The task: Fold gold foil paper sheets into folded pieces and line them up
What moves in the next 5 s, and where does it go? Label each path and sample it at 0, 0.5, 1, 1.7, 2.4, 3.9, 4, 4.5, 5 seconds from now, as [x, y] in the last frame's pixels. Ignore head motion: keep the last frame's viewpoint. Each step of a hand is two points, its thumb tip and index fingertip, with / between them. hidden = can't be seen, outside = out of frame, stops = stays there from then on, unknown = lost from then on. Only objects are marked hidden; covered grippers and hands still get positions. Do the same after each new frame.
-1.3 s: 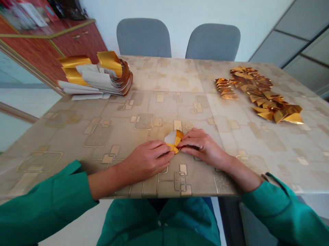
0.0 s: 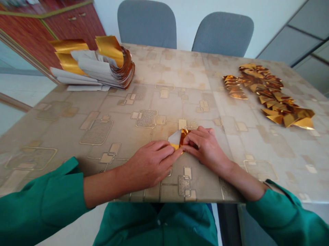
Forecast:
left hand: [172, 166]/[181, 154] [171, 166]/[181, 155] [172, 164]/[181, 154] [178, 162]/[178, 153] [173, 144]/[171, 143] [174, 144]/[172, 145] [174, 144]/[172, 144] [173, 141]/[172, 140] [172, 138]/[170, 137]
right hand: [179, 147]/[187, 148] [181, 143]/[189, 119] [184, 145]/[188, 119] [196, 136]/[194, 132] [186, 146]/[181, 144] [187, 142]/[187, 143] [186, 143]/[186, 144] [184, 141]/[185, 143] [182, 135]/[183, 137]

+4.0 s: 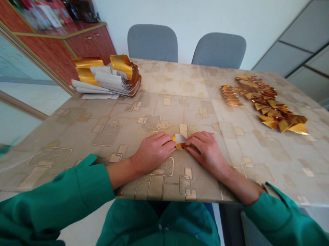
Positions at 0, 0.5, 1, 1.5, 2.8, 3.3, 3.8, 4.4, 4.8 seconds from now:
left hand: [176, 146]/[174, 147] [175, 143]/[174, 143] [173, 141]/[172, 140] [173, 141]/[172, 138] [172, 146]/[181, 144] [168, 150]/[178, 145] [174, 142]/[176, 134] [177, 147]/[172, 150] [177, 148]/[174, 150]
right hand: [186, 146]/[187, 147] [185, 144]/[185, 145] [183, 139]/[184, 140] [183, 140]/[187, 143] [186, 141]/[184, 138] [183, 142]/[184, 141] [184, 144]/[183, 137] [187, 147]/[185, 148] [186, 148]/[185, 149]

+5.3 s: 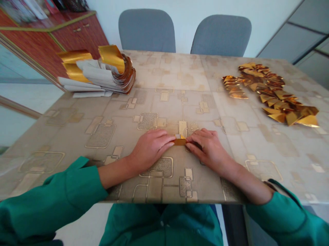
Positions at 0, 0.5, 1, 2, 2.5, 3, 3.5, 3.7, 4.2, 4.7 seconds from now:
left hand: [174, 143]/[174, 141] [172, 140]/[169, 141] [173, 140]/[170, 140] [174, 144]/[183, 141] [170, 145]/[180, 143] [166, 149]/[177, 147] [165, 150]/[172, 148] [163, 153]/[169, 150] [159, 157]/[167, 151] [167, 147]/[169, 146]
right hand: [186, 144]/[186, 146] [186, 140]/[186, 139] [187, 141]/[186, 141] [186, 139]/[183, 137] [183, 137]/[183, 137] [183, 138]/[182, 136] [184, 139]/[182, 139] [183, 139]/[182, 139] [173, 136]/[182, 137] [181, 131]/[183, 132]

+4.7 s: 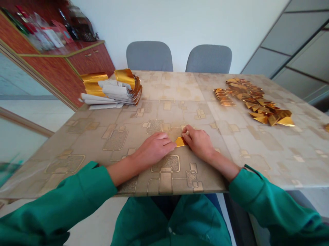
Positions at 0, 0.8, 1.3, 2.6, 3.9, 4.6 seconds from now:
folded gold foil paper piece: [180, 142] [182, 142] [181, 143] [179, 142] [181, 134] [184, 134]
left hand: [172, 147]/[174, 147] [177, 143]/[179, 141] [173, 143]/[182, 139] [172, 154]/[177, 150] [178, 136]/[181, 139] [185, 140]/[187, 135]
right hand: [183, 134]/[185, 135] [188, 141]/[186, 141] [192, 146]/[188, 144] [185, 143]/[186, 145] [184, 131]/[183, 135] [186, 128]/[183, 131]

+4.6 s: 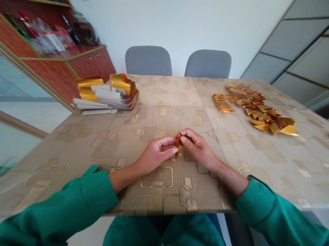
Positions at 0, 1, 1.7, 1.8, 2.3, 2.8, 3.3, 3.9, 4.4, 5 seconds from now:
folded gold foil paper piece: [178, 144] [176, 142] [173, 143] [174, 143] [174, 143] [174, 143] [175, 143] [174, 143] [175, 141] [224, 121]
left hand: [180, 151]/[182, 145] [176, 145]/[176, 138] [175, 146]/[174, 141] [176, 146]/[174, 142] [175, 145]/[178, 141] [173, 146]/[175, 146] [169, 144]/[177, 142] [169, 144]/[176, 144] [172, 144]/[174, 133] [171, 143]/[175, 135]
right hand: [181, 138]/[178, 141] [177, 147]/[173, 136] [180, 146]/[177, 140] [180, 146]/[177, 140] [179, 145]/[178, 141] [183, 144]/[180, 139] [182, 144]/[180, 141] [179, 143]/[180, 140] [185, 141]/[183, 139] [229, 122]/[231, 121]

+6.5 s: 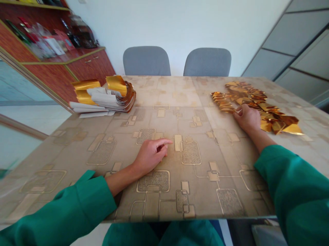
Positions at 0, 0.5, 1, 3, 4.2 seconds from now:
left hand: [166, 146]/[173, 144] [166, 146]/[173, 145] [166, 147]/[173, 146] [115, 71]/[107, 65] [168, 161]/[168, 163]
right hand: [235, 113]/[236, 111] [235, 112]/[236, 112] [234, 113]/[235, 115] [191, 135]/[187, 136] [189, 178]/[176, 163]

